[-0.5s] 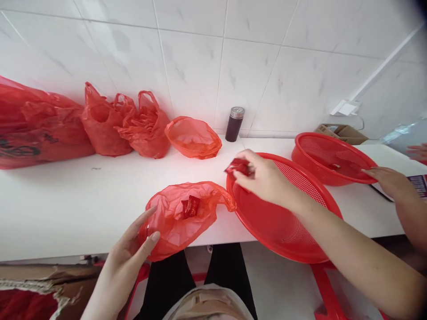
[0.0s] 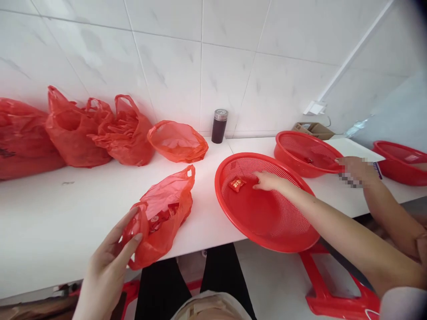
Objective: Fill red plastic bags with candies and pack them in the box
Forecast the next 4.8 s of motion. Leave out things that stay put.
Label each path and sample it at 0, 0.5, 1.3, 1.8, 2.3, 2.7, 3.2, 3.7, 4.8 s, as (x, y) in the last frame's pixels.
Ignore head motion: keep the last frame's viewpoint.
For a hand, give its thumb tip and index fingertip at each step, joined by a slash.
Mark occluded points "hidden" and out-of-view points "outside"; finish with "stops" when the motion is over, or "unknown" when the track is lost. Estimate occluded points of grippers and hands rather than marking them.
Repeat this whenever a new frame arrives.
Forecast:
red plastic bag: (161, 220) (150, 222) (147, 221) (146, 228) (153, 227) (152, 192) (162, 191) (148, 193) (134, 209)
red and gold candy packet: (237, 185) (234, 187) (237, 197) (167, 190) (136, 231) hidden hidden hidden hidden
left hand: (143, 227)/(136, 208) (125, 238)/(102, 220) (118, 254)/(113, 240) (130, 254)/(126, 268) (114, 249)/(103, 236) (76, 148)/(85, 150) (88, 147)/(95, 144) (62, 129)/(84, 130) (131, 180)/(141, 181)
right hand: (253, 184)/(249, 175) (240, 193)/(232, 181) (242, 201)/(237, 193) (179, 202)/(169, 187) (204, 166)/(200, 166) (207, 133)/(207, 130) (200, 137)/(202, 134) (197, 137)/(200, 134) (147, 152)/(130, 146)

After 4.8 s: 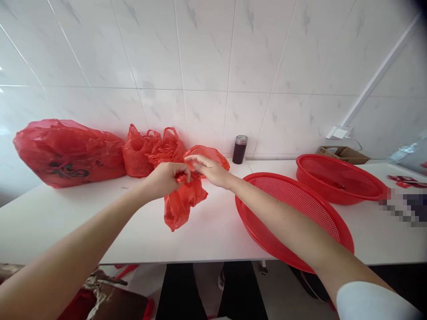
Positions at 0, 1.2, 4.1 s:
red plastic bag: (182, 201) (155, 195) (106, 183)
red plastic colander basket: (340, 179) (340, 179) (269, 208)
left hand: (182, 181)/(188, 182) (109, 191)/(111, 202) (205, 179)/(202, 175)
right hand: (194, 164)/(185, 160) (192, 170)/(196, 174) (312, 236)/(308, 229)

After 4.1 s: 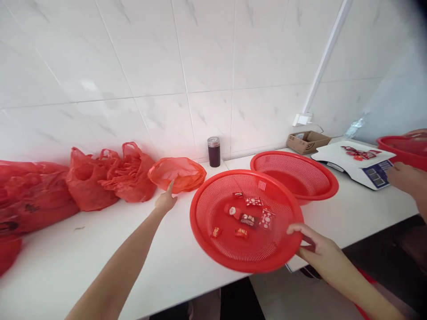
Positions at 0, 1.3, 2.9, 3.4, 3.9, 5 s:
red plastic bag: (177, 174) hidden (142, 273) (146, 268) (149, 264) (140, 265)
red plastic colander basket: (246, 220) (238, 212) stops
bunch of red wrapped candies: (243, 218) (235, 207) (181, 243) stops
small red patterned candies: (252, 201) (252, 201) (252, 201) (240, 194) (216, 207) (157, 255)
red candy packet with white dots: (267, 219) (267, 219) (267, 219) (267, 219) (267, 219) (250, 228)
right hand: (291, 243)/(287, 234) (237, 216)/(233, 213) (225, 197)/(223, 185) (242, 205)/(239, 189) (220, 213)/(214, 206) (253, 239)/(240, 215)

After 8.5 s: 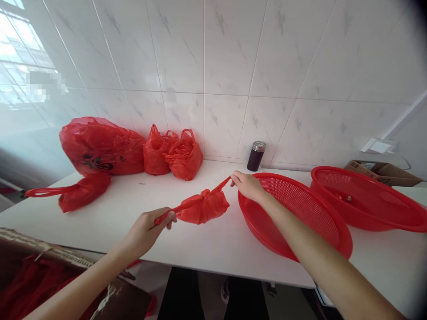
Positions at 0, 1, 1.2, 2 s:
red plastic bag: (204, 206) (198, 217) stops
left hand: (172, 213)/(171, 225) (190, 204)/(192, 204) (193, 206)/(192, 202) (192, 198)/(192, 196)
right hand: (232, 177)/(231, 185) (216, 198)/(215, 202) (216, 198)/(216, 201) (225, 195)/(222, 194)

